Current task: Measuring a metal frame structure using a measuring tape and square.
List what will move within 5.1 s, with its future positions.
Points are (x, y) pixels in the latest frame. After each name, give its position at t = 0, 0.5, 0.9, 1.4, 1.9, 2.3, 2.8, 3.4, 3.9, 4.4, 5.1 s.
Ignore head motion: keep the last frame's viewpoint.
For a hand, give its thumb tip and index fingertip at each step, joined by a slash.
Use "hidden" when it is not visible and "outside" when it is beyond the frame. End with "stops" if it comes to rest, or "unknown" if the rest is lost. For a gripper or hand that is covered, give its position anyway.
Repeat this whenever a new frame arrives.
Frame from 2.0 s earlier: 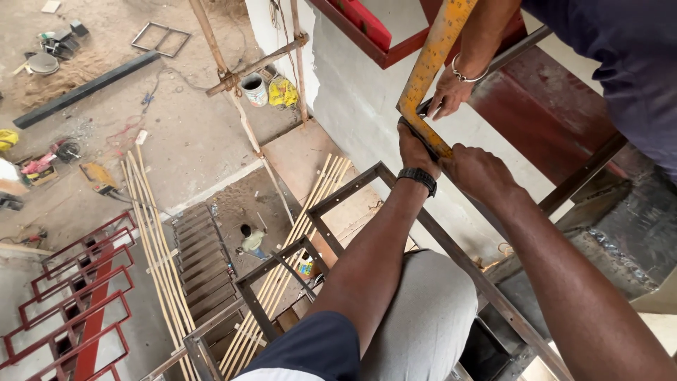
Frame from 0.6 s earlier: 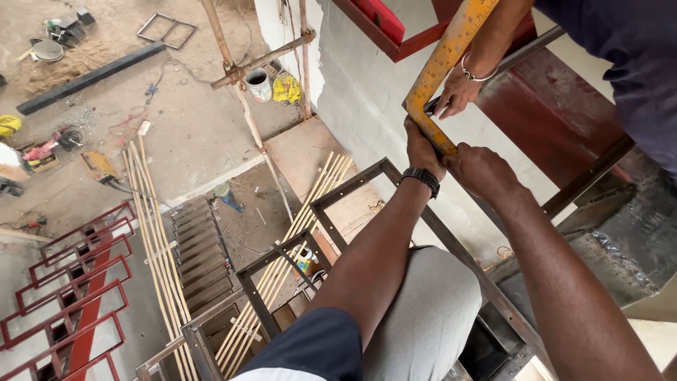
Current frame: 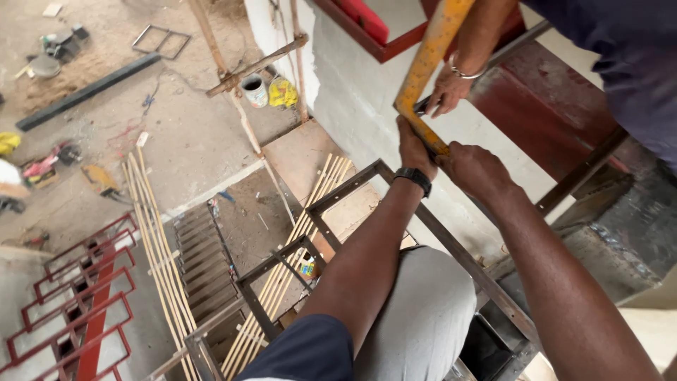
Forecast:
yellow metal L-shaped square: (421, 69) (418, 66) (417, 61) (415, 64) (411, 67) (411, 68) (413, 53) (480, 31) (525, 64) (291, 121) (386, 106)
left hand: (395, 120)/(414, 115) (391, 117)/(414, 112) (393, 117)/(417, 115) (393, 116)/(416, 117) (387, 121)/(412, 116) (382, 129)/(414, 126) (380, 127)/(417, 122) (392, 116)/(411, 120) (559, 169)/(550, 172) (351, 135)/(358, 127) (375, 182)/(365, 191)
right hand: (436, 161)/(453, 162) (436, 158)/(450, 159) (440, 159)/(452, 160) (439, 157)/(452, 160) (435, 160)/(450, 163) (435, 159)/(448, 162) (444, 162)/(452, 162) (480, 180)/(484, 169) (492, 221)/(510, 203) outside/(557, 338) (579, 368)/(590, 334)

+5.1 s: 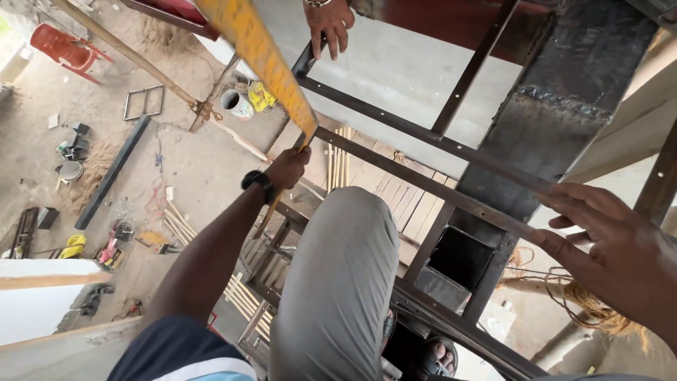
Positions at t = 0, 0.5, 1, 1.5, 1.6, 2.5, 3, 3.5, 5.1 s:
yellow metal L-shaped square: (277, 76) (287, 76) (290, 78) (293, 74) (291, 75) (269, 82) (261, 99) (314, 75) outside
left hand: (309, 150)/(305, 163) (311, 141)/(303, 154) (314, 142)/(303, 155) (314, 141)/(305, 155) (314, 142)/(306, 156) (300, 139)/(293, 155) (292, 133)/(286, 150) (338, 122)/(324, 149) outside
right hand: (535, 243)/(545, 203) (538, 249)/(549, 211) (533, 260)/(542, 220) (529, 268)/(539, 226) (530, 268)/(539, 223) (538, 247)/(539, 202) (546, 241)/(542, 189) outside (645, 235)/(641, 199)

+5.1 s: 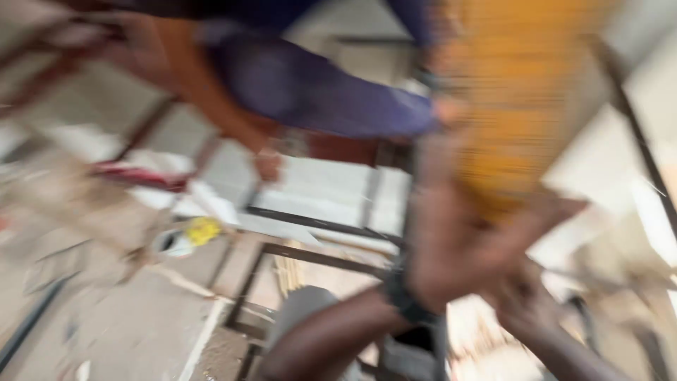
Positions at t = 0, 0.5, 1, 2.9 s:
yellow metal L-shaped square: (513, 116) (266, 268) (255, 311) (247, 295)
black welding electrode holder with cable: (566, 299) (566, 299) (562, 306) (608, 315)
left hand: (534, 214)/(513, 153) (257, 198)/(260, 195) (216, 164)/(237, 160) (217, 167)/(227, 174)
right hand: (502, 270)/(490, 244) outside (559, 310)/(573, 306) (610, 348)/(621, 323)

